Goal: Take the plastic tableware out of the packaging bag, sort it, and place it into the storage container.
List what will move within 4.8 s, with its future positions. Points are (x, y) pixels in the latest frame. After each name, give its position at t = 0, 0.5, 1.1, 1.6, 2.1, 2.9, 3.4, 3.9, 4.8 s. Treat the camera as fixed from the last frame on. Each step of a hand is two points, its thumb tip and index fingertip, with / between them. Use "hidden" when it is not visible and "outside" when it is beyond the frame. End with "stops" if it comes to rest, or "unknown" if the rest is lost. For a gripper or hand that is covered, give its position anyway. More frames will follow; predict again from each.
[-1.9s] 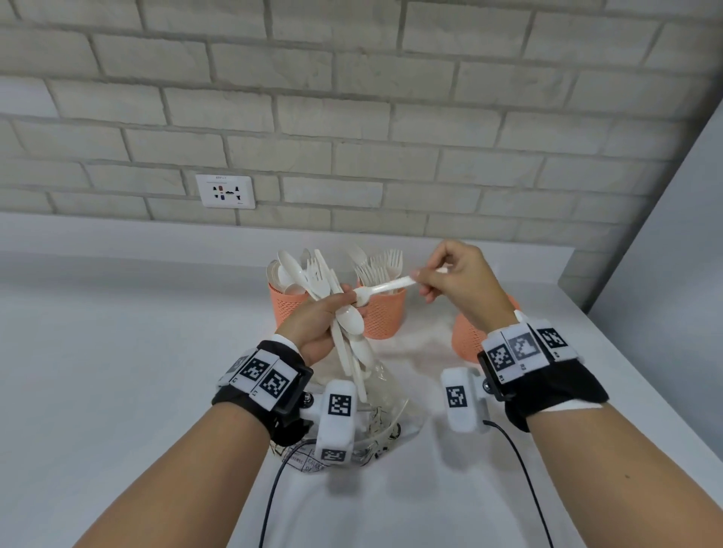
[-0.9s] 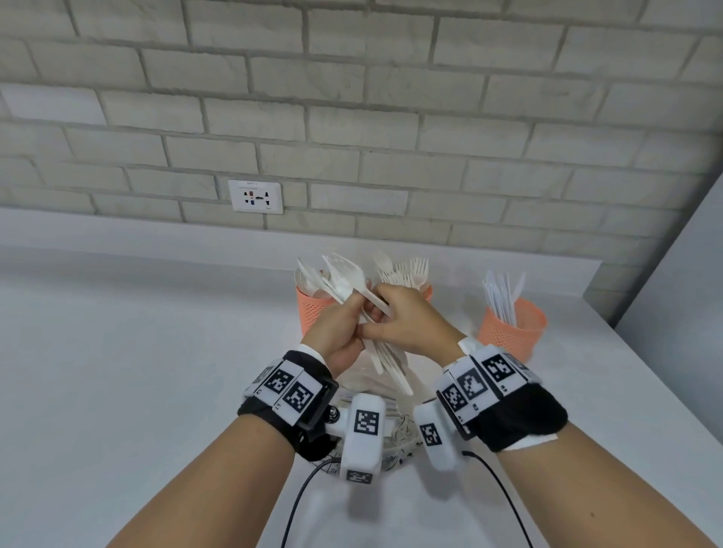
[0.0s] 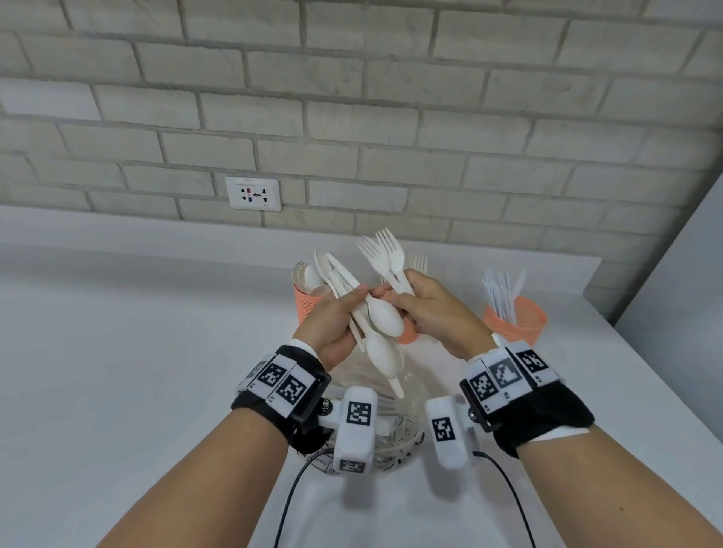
bunch of white plastic cutlery: (359, 314) (324, 297) (297, 292) (283, 286) (347, 300) (331, 287) (329, 281) (303, 277) (406, 211)
bunch of white plastic forks: (394, 271) (376, 274) (380, 307) (407, 303) (408, 261) (430, 266) hidden hidden hidden
white plastic spoon: hidden hidden hidden hidden hidden hidden hidden (265, 269) (309, 260)
left hand: (368, 283)/(383, 289) (328, 272)/(331, 270) (296, 269)/(292, 268) (271, 262)/(272, 268) (356, 259)/(359, 270) (324, 251)/(331, 255) (311, 243)/(325, 243) (287, 242)/(296, 243) (337, 270)/(336, 268)
right hand: (383, 291)/(377, 289) (364, 307)/(372, 308) (365, 325)/(368, 333) (397, 307)/(390, 317) (398, 267)/(394, 271) (419, 255)/(421, 257) (403, 255)/(411, 242) (336, 288)/(324, 268) (386, 205)/(379, 216)

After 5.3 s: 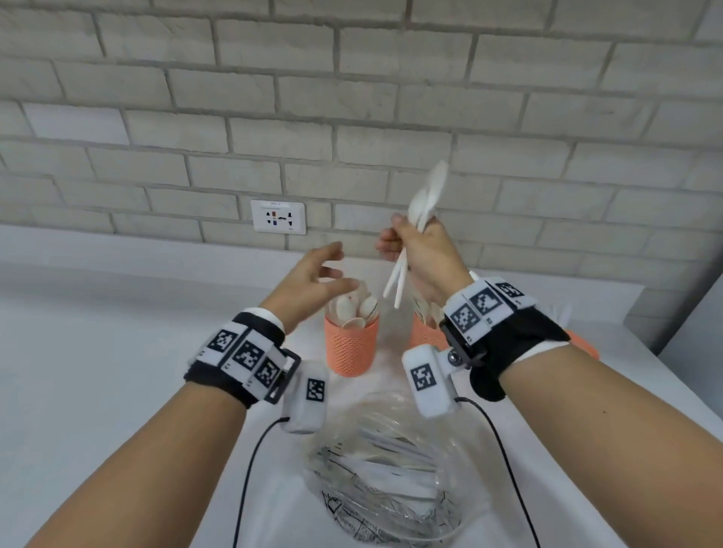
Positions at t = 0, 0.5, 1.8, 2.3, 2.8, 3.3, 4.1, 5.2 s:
clear plastic packaging bag: (391, 475) (391, 475) (387, 488) (383, 467) (380, 454) (370, 446) (380, 449) (311, 438)
bunch of white plastic cutlery: (416, 232) (369, 280) hidden hidden hidden hidden hidden hidden
bunch of mixed white plastic cutlery: hidden hidden hidden (378, 474) (375, 462) (368, 452) (415, 385) (447, 378)
left hand: (358, 279)/(341, 240) (373, 334)/(327, 272) (386, 452)/(383, 450) (336, 499)/(374, 405) (325, 457)/(356, 395) (302, 435)/(342, 418) (327, 453)/(353, 403) (474, 415)/(460, 374)
right hand: (393, 215)/(391, 220) (344, 274)/(360, 257) (392, 464)/(386, 472) (407, 511)/(394, 448) (397, 492)/(380, 449) (375, 480)/(354, 426) (391, 429)/(391, 398) (418, 361)/(409, 359)

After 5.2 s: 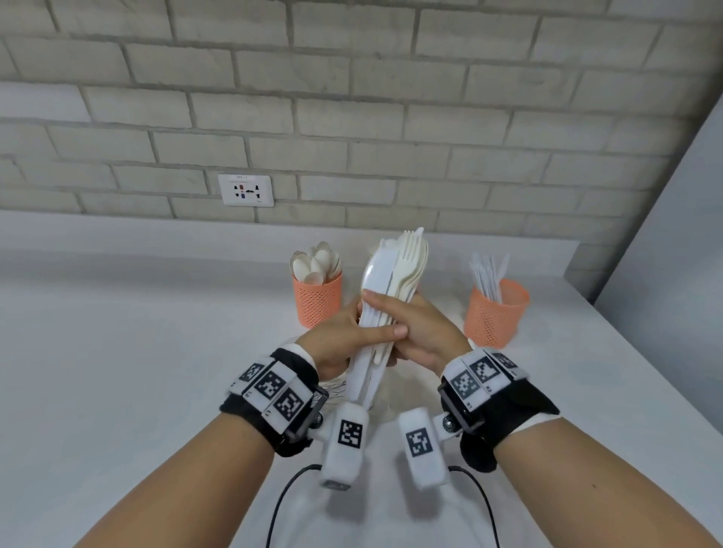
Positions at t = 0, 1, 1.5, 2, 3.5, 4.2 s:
bunch of mixed white plastic cutlery: (386, 305) (386, 296) (385, 297) (398, 294) (430, 275) (427, 269)
bunch of white plastic knives: hidden hidden (401, 294) (412, 286) (554, 207) (497, 277)
left hand: (408, 333)/(403, 307) (410, 302)/(412, 295) (405, 295)/(412, 302) (409, 294)/(422, 286) (452, 283)/(449, 274) (447, 287)/(445, 275)
right hand: (362, 293)/(355, 291) (421, 312)/(406, 292) (385, 336)/(384, 286) (404, 309)/(407, 297) (533, 218)/(529, 218) (505, 247)/(512, 222)

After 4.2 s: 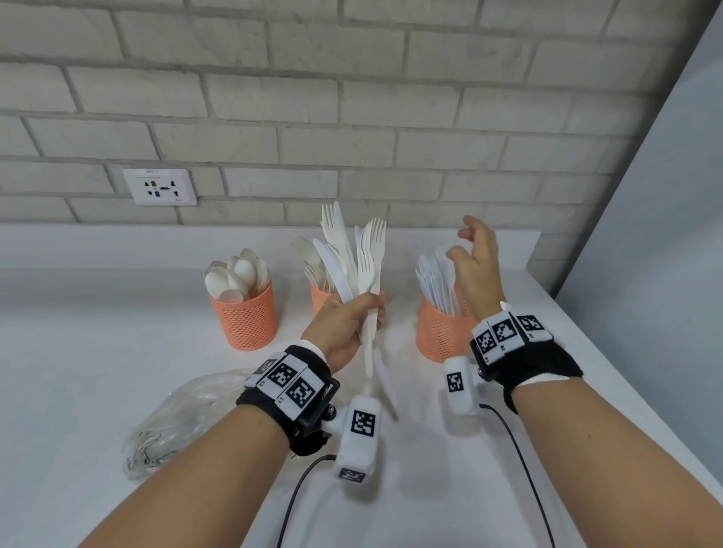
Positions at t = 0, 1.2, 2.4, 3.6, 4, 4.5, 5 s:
bunch of mixed white plastic cutlery: (359, 282) (264, 277) (261, 277) (309, 324) (314, 330) (335, 293) (338, 302)
few white plastic knives: hidden hidden (335, 293) (371, 254) (421, 230) (479, 223) (444, 288)
left hand: (386, 301)/(381, 288) (291, 266)/(288, 266) (302, 283)/(295, 290) (340, 340)/(339, 337) (341, 346)/(337, 347) (365, 291)/(369, 281) (364, 296)/(369, 295)
right hand: (453, 249)/(461, 219) (333, 351)/(334, 361) (329, 297)/(316, 298) (360, 241)/(356, 254) (421, 218)/(410, 218) (465, 235)/(467, 222) (450, 244)/(459, 223)

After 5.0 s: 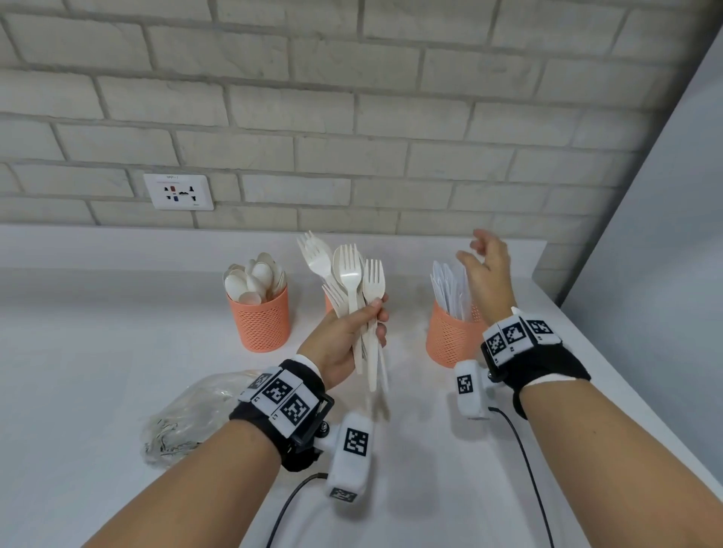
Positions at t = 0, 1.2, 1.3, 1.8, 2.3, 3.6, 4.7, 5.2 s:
bunch of mixed white plastic cutlery: (356, 305) (365, 312) (368, 310) (361, 304) (353, 296) (323, 300) (308, 295) (263, 262)
white plastic knife: hidden (487, 237) (481, 262) (486, 293) stops
bunch of white plastic forks: hidden hidden hidden hidden (372, 292) (354, 309) (365, 201) (392, 210)
left hand: (382, 300)/(387, 299) (386, 315)/(395, 301) (390, 315)/(397, 301) (385, 310)/(388, 297) (374, 290)/(387, 293) (331, 282)/(347, 282) (327, 300)/(323, 293) (288, 262)/(283, 274)
right hand: (463, 252)/(471, 232) (495, 229)/(492, 230) (488, 255)/(487, 256) (424, 269)/(420, 269) (365, 278)/(367, 284) (338, 290)/(329, 301) (363, 186)/(351, 182) (381, 201)/(387, 189)

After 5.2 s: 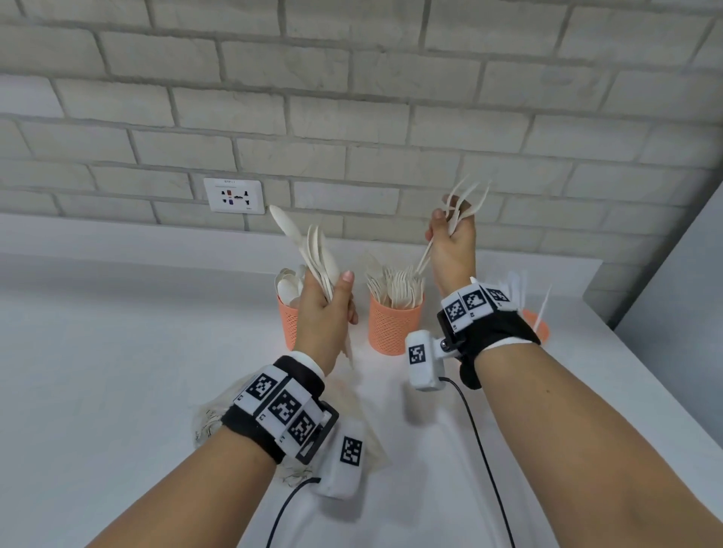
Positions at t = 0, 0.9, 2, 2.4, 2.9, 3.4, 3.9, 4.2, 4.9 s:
clear plastic packaging bag: (243, 416) (243, 416) (243, 416) (243, 416) (243, 416) (243, 416) (298, 435) (307, 418) (318, 425)
bunch of mixed white plastic cutlery: (319, 269) (331, 268) (345, 247) (343, 249) (319, 279) hidden hidden hidden hidden
bunch of white plastic forks: (450, 224) (388, 283) hidden hidden hidden hidden hidden hidden hidden
handful of white plastic spoons and knives: hidden hidden hidden hidden hidden hidden hidden (316, 425) (377, 366)
left hand: (345, 271)/(341, 282) (354, 275)/(350, 277) (313, 308)/(295, 259) (315, 302)/(300, 263) (318, 305)/(298, 258) (302, 287)/(274, 246) (288, 434)/(289, 412) (278, 417)/(301, 351) (265, 416)/(266, 378)
right hand: (437, 213)/(442, 201) (391, 227)/(395, 219) (332, 238)/(338, 231) (328, 238)/(333, 234) (326, 238)/(319, 224) (303, 252)/(304, 235) (325, 418)/(337, 409) (321, 448)/(338, 413) (351, 371)/(341, 377)

